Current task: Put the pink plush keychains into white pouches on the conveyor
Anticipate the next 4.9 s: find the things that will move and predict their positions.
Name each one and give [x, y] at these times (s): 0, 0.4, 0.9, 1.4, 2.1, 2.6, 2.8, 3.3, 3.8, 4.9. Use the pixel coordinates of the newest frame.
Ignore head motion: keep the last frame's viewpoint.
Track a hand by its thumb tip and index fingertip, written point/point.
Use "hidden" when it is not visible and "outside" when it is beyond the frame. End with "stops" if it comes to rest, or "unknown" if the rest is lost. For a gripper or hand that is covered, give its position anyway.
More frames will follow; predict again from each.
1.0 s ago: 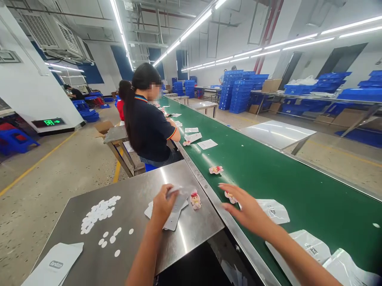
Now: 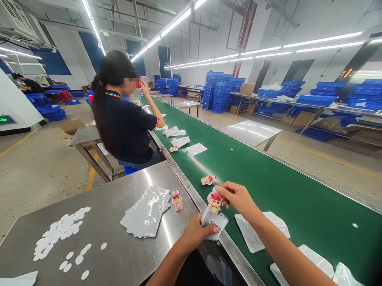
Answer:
white pouch: [215, 223] [216, 231] [243, 212] [243, 212] [243, 212] [243, 212] [243, 212] [243, 212] hidden hidden
pink plush keychain: [208, 180] [208, 180] [208, 180] [208, 180] [230, 205] hidden hidden hidden hidden hidden
white pouch: hidden hidden [149, 207] [178, 214] [211, 227] [219, 231] [224, 227] [265, 205] stops
pink plush keychain: [174, 149] [174, 149] [174, 149] [174, 149] [174, 149] [174, 149] [174, 149] [174, 149] [174, 149] [229, 212]
white pouch: [196, 149] [196, 149] [196, 149] [196, 149] [196, 149] [196, 149] [196, 149] [196, 149] [222, 187] [220, 221]
left hand: [220, 228]/[216, 223] [231, 239]/[229, 233] [147, 195]/[143, 194] [174, 214]/[172, 207] [217, 236]/[215, 231] [228, 247]/[224, 231] [233, 240]/[231, 236] [218, 217]/[215, 202] [225, 223]/[209, 191] [228, 232]/[225, 225]
right hand: [219, 187]/[220, 195] [220, 230]/[217, 235] [252, 187]/[256, 185] [195, 221]/[192, 210] [237, 199]/[238, 205] [226, 221]/[228, 228] [227, 244]/[231, 247] [238, 183]/[239, 181] [219, 185]/[221, 191] [227, 202]/[230, 211]

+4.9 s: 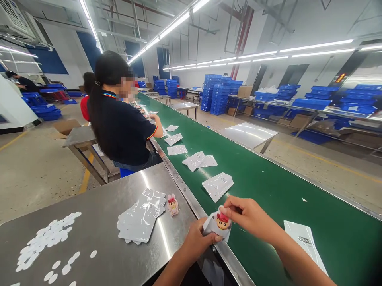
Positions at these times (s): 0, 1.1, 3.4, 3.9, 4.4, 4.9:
white pouch: [215, 228] [264, 220] hidden hidden hidden hidden
white pouch: [208, 161] [217, 167] hidden hidden hidden hidden
white pouch: [177, 149] [177, 149] [175, 146] [181, 148] [171, 161] [143, 208]
left hand: [223, 238]/[220, 230] [212, 218]/[212, 207] unknown
right hand: [222, 207]/[225, 216] [213, 176]/[213, 176] [175, 147]/[176, 147] [182, 147]/[184, 146] [177, 156]/[177, 155] [161, 187]/[162, 193]

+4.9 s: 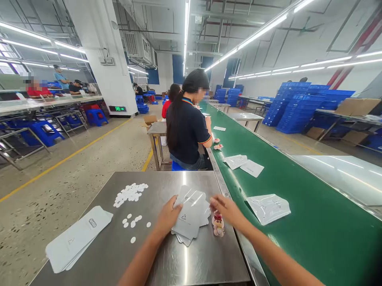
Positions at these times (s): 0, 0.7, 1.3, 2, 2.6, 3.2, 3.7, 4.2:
white pouch: [252, 168] [259, 172] [221, 213] [230, 257] outside outside stops
pink plush keychain: [218, 224] [218, 224] [218, 224] [250, 217] hidden hidden hidden hidden
white pouch: hidden hidden hidden hidden hidden [193, 216] [210, 222] [220, 215]
pink plush keychain: [218, 147] [218, 147] [218, 147] [218, 147] [218, 147] [218, 147] [218, 147] [234, 181]
left hand: [182, 204]/[184, 199] [183, 200]/[183, 189] [218, 216]/[222, 199] [238, 264]/[232, 250] outside [191, 195]/[190, 195] [210, 212]/[209, 203] [223, 216]/[221, 216]
right hand: [212, 199]/[210, 204] [242, 173]/[245, 172] [238, 198]/[232, 204] [264, 212]/[259, 216] outside [308, 228]/[311, 226] [211, 202]/[208, 206] [237, 174]/[241, 180]

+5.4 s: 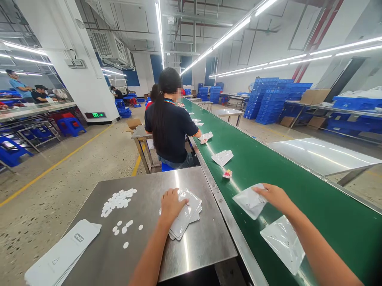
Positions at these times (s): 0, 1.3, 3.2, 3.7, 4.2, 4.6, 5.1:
white pouch: [251, 200] [292, 228] [292, 228] hidden hidden hidden hidden
pink plush keychain: [227, 174] [230, 187] hidden hidden hidden hidden hidden
white pouch: [184, 211] [215, 212] hidden [338, 248] stops
pink plush keychain: [203, 141] [203, 141] [203, 141] [203, 141] [203, 141] [230, 174] [220, 190]
white pouch: hidden hidden [193, 212] [203, 212] [206, 205] [218, 210] [223, 212]
left hand: [188, 199]/[182, 191] [215, 215]/[213, 213] [194, 204]/[186, 189] [190, 200]/[194, 191] [201, 215]/[200, 211] [209, 209]/[211, 210] [219, 217]/[215, 214]
right hand: [255, 188]/[260, 195] [230, 195]/[231, 185] unknown

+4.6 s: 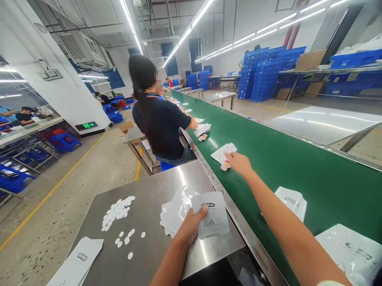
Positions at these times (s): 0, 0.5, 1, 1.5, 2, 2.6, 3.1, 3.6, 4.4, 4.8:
pink plush keychain: [226, 165] [212, 188] hidden hidden hidden hidden hidden hidden hidden hidden
white pouch: [211, 214] [215, 216] [226, 246] [276, 204] [304, 214] [304, 214] [304, 214] hidden hidden hidden
pink plush keychain: [202, 137] [202, 137] [202, 137] [202, 137] [202, 137] [218, 154] [200, 186] [195, 246] [207, 240] outside
white pouch: hidden hidden hidden [185, 210] [186, 203] [202, 207] [203, 218] [205, 246] [213, 242] [220, 250]
left hand: [208, 207]/[212, 206] [220, 214]/[215, 210] [231, 230]/[230, 228] [185, 201]/[177, 191] [186, 205]/[182, 189] [198, 203]/[202, 202] [200, 211]/[204, 212] [212, 246]/[211, 236] [219, 241]/[221, 247] [232, 257]/[226, 245]
right hand: [224, 161]/[225, 168] [217, 170]/[219, 177] [219, 246]/[225, 240] [273, 181]/[282, 187] [194, 201]/[193, 196] [218, 150]/[220, 154] [207, 170]/[210, 175] [212, 198]/[213, 201] [225, 208]/[222, 207] [229, 228]/[231, 234]

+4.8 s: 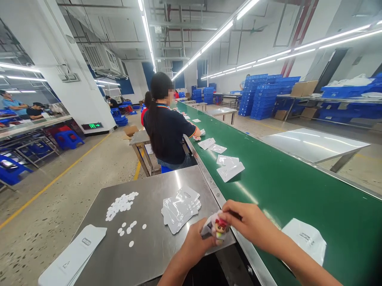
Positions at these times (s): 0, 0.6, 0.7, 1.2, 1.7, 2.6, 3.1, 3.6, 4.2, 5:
white pouch: [214, 229] [247, 218] [253, 216] [278, 215] [278, 215] hidden hidden hidden hidden hidden
white pouch: [227, 160] [227, 160] [227, 160] [227, 160] [240, 169] [185, 197] [181, 205] stops
white pouch: [218, 149] [218, 149] [218, 149] [218, 149] [218, 149] [218, 149] [238, 165] [230, 167] [207, 184] [225, 216]
pink plush keychain: hidden [208, 138] [208, 138] [208, 138] [208, 138] [208, 138] [208, 138] [208, 138] [212, 160] [226, 202]
left hand: [223, 240]/[218, 232] [239, 233]/[233, 209] [223, 218]/[220, 200] [196, 214]/[199, 203] [195, 213]/[200, 205] [175, 199]/[176, 198] [173, 195]/[170, 187] [218, 194]/[221, 186] [199, 196]/[195, 194] [232, 228]/[229, 220]
right hand: [222, 212]/[223, 218] [249, 216]/[248, 225] [260, 206]/[264, 216] [263, 176]/[264, 175] [241, 174]/[245, 171] [221, 165]/[224, 164] [239, 171]/[244, 170] [227, 190]/[227, 187] [209, 161]/[209, 160] [225, 207]/[224, 203]

